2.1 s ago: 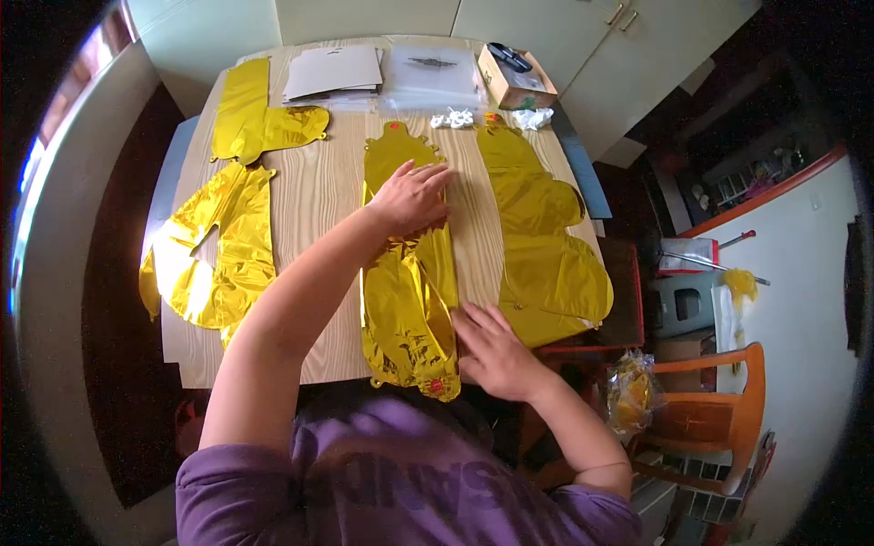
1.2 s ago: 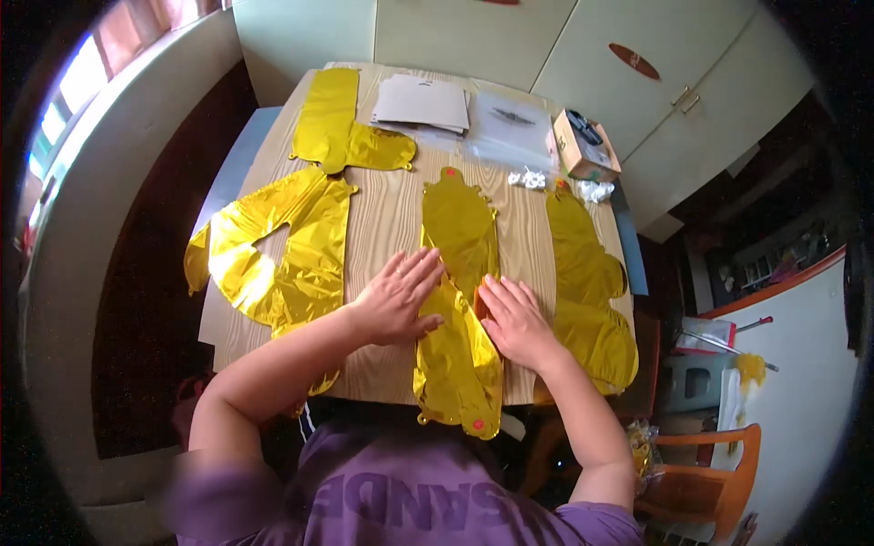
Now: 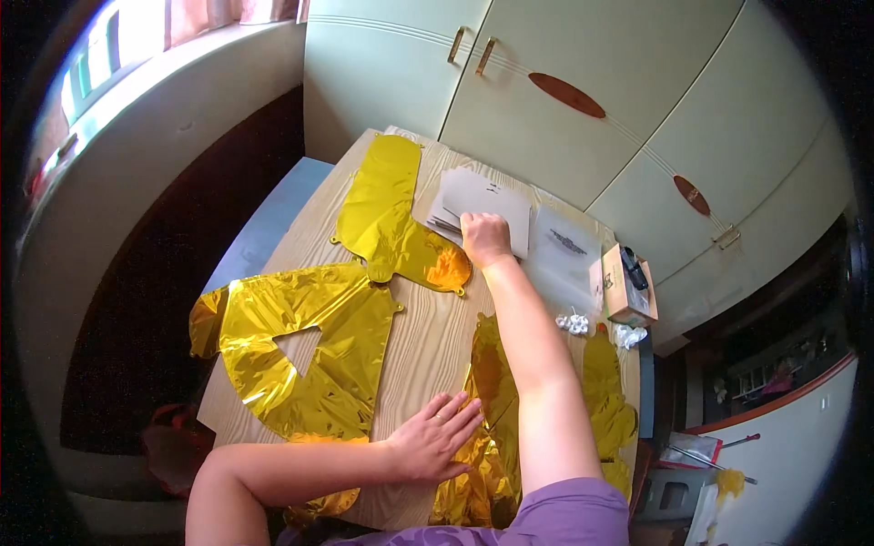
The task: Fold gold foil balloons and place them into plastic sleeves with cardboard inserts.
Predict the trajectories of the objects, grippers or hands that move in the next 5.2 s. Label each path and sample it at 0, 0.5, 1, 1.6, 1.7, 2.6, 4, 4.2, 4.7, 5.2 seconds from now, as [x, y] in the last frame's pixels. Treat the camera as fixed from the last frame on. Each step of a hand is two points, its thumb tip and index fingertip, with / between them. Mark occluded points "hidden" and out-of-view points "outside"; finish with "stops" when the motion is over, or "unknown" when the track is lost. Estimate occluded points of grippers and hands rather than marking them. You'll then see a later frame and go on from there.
FALL printed cardboard insert: [485, 205] [478, 206] [478, 204] [550, 233] [534, 294] [469, 400] stops
gold foil letter F balloon: [606, 403] [606, 403] [606, 403] [606, 403] [606, 403] [586, 433] [596, 435] [590, 433] [599, 439] [590, 415]
right hand: [466, 222]/[466, 225] [483, 249]/[505, 213] [484, 241]/[491, 220] [569, 293]/[556, 296] [557, 353]/[546, 343] [567, 485]/[588, 462] [566, 511]/[585, 498] [584, 501]/[600, 490] [671, 453]/[670, 454] [606, 494]/[615, 488]

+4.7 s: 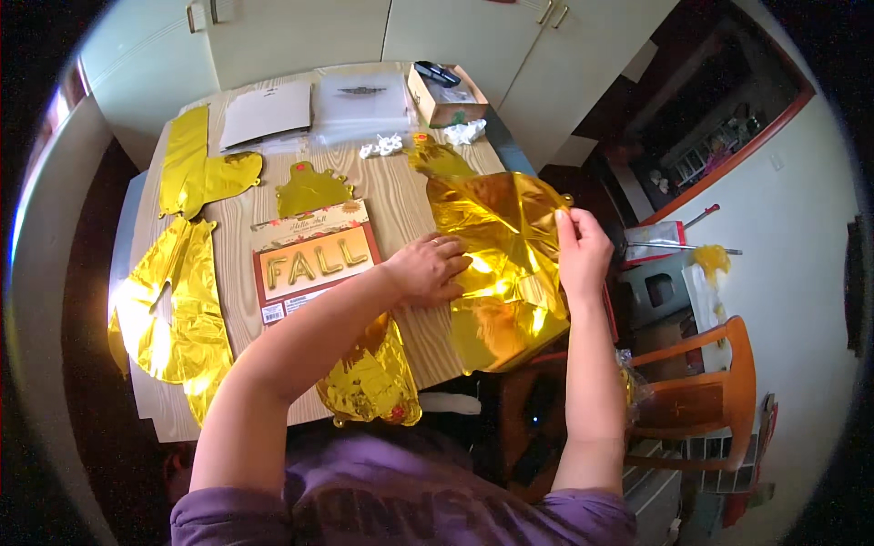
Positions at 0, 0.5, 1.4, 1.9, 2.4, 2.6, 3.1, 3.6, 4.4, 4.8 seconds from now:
folded gold foil balloon bundle: [363, 348] [363, 348] [363, 348] [363, 348] [363, 348] [365, 352] [373, 373] [369, 365] [378, 368] [352, 305]
FALL printed cardboard insert: [315, 261] [315, 261] [324, 259] [343, 295] [343, 293] [343, 295] stops
gold foil letter F balloon: [497, 246] [471, 226] [480, 229] stops
left hand: [459, 287]/[467, 258] [442, 251]/[444, 228] [302, 317]/[296, 277] [314, 352]/[316, 312] [332, 409]/[327, 345] [333, 422]/[331, 347] [325, 414]/[329, 357] [320, 393]/[315, 336] [320, 376]/[314, 329] [318, 361]/[287, 305]
right hand: [562, 212]/[564, 215] [508, 291]/[512, 279] [395, 280]/[376, 255] [430, 325]/[406, 308] [445, 383]/[397, 349] [419, 383]/[393, 368] [420, 416]/[403, 404] [418, 368]/[400, 347] [413, 351]/[406, 325] [400, 331]/[406, 289]

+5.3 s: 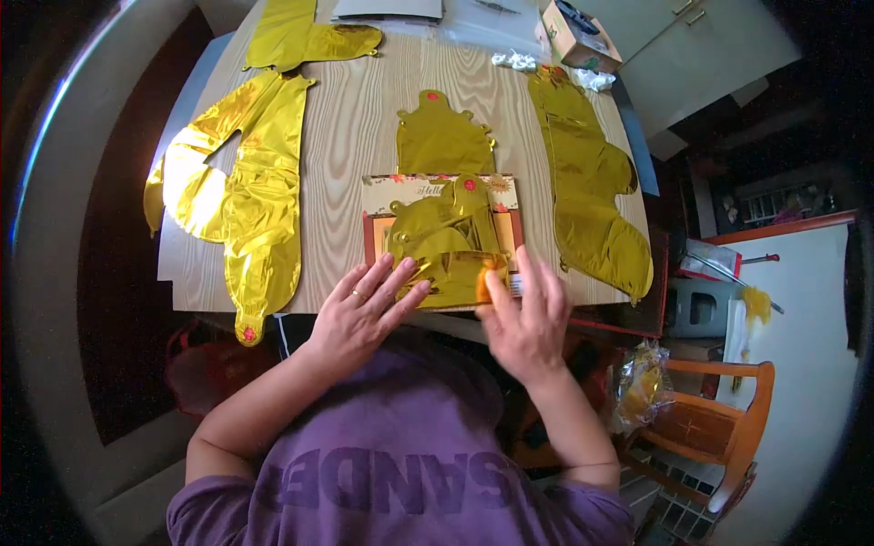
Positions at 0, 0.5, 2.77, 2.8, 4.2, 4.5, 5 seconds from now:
folded gold foil balloon bundle: [445, 232] [447, 233] [422, 216] [423, 218] [434, 253] [422, 260] [418, 260]
FALL printed cardboard insert: [441, 239] [444, 249] [436, 245] [437, 246] [440, 281] [427, 287] [423, 289]
left hand: [388, 316]/[424, 282] [382, 335]/[387, 295] [376, 314]/[386, 251] [378, 313]/[386, 251] [408, 353]/[432, 301] [408, 348]/[436, 322] [395, 359]/[405, 349]
right hand: [483, 304]/[494, 278] [447, 319]/[437, 289] [475, 314]/[466, 285] [475, 315]/[468, 288] [486, 339]/[487, 358] [482, 339]/[485, 356] [478, 339]/[477, 357]

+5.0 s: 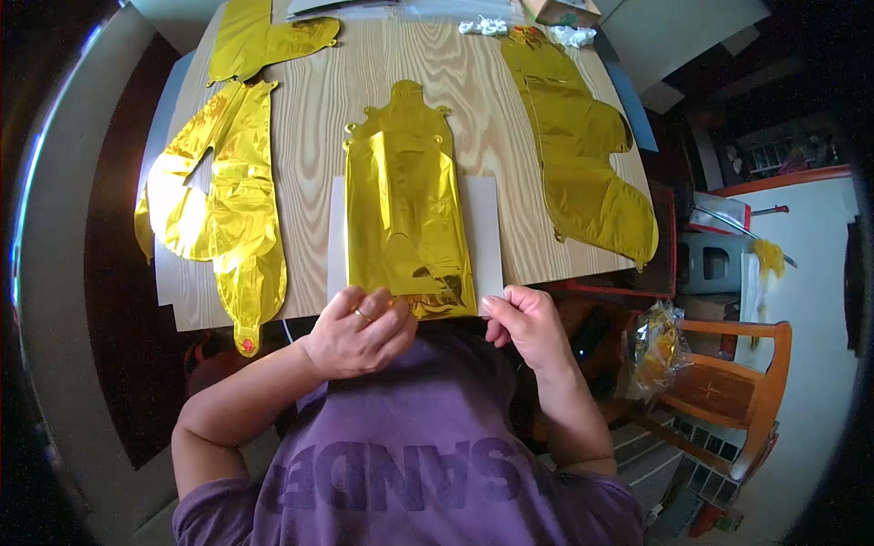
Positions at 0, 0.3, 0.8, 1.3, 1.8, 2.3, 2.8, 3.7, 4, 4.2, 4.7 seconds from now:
folded gold foil balloon bundle: [406, 216] [411, 213] [400, 221] [401, 257] [419, 257] [408, 251] [409, 216] [405, 203] [394, 211] stops
FALL printed cardboard insert: [415, 246] [427, 240] [409, 251] [412, 290] [430, 283] [417, 266] [429, 240] [417, 217] [414, 227] stops
left hand: [396, 330]/[405, 316] [386, 319]/[382, 286] [368, 326]/[359, 277] [341, 357]/[347, 331] [358, 349]/[370, 326] [346, 348]/[366, 326] [397, 282]/[406, 221] [381, 310]/[366, 240] [381, 325]/[368, 264] [382, 323]/[376, 274] [380, 338]/[367, 320]
right hand: [486, 296]/[488, 319] [492, 293]/[498, 316] [476, 306]/[477, 310] [483, 341]/[482, 338] [504, 323]/[508, 316] [487, 304]/[484, 305] [483, 282]/[480, 291] [465, 300]/[464, 241] [469, 301]/[464, 260] [470, 299]/[461, 266] [471, 293]/[462, 268]

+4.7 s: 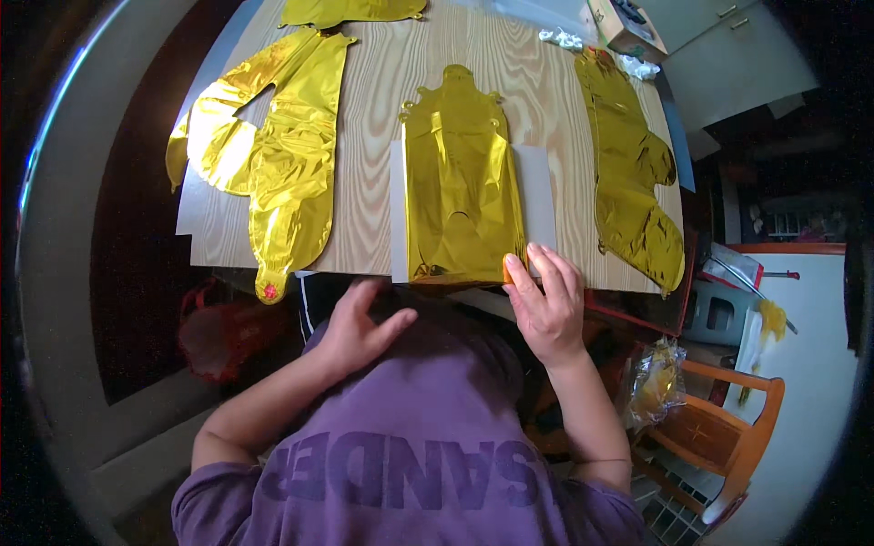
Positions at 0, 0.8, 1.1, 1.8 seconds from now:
folded gold foil balloon bundle: [459, 191] [471, 221] [470, 214] [472, 212]
left hand: [410, 312]/[400, 292] [444, 305]/[459, 306] [438, 322]/[441, 320] [428, 292]/[436, 266]
right hand: [511, 285]/[511, 258] [529, 316]/[504, 301] [505, 309]/[494, 303] [507, 293]/[501, 295]

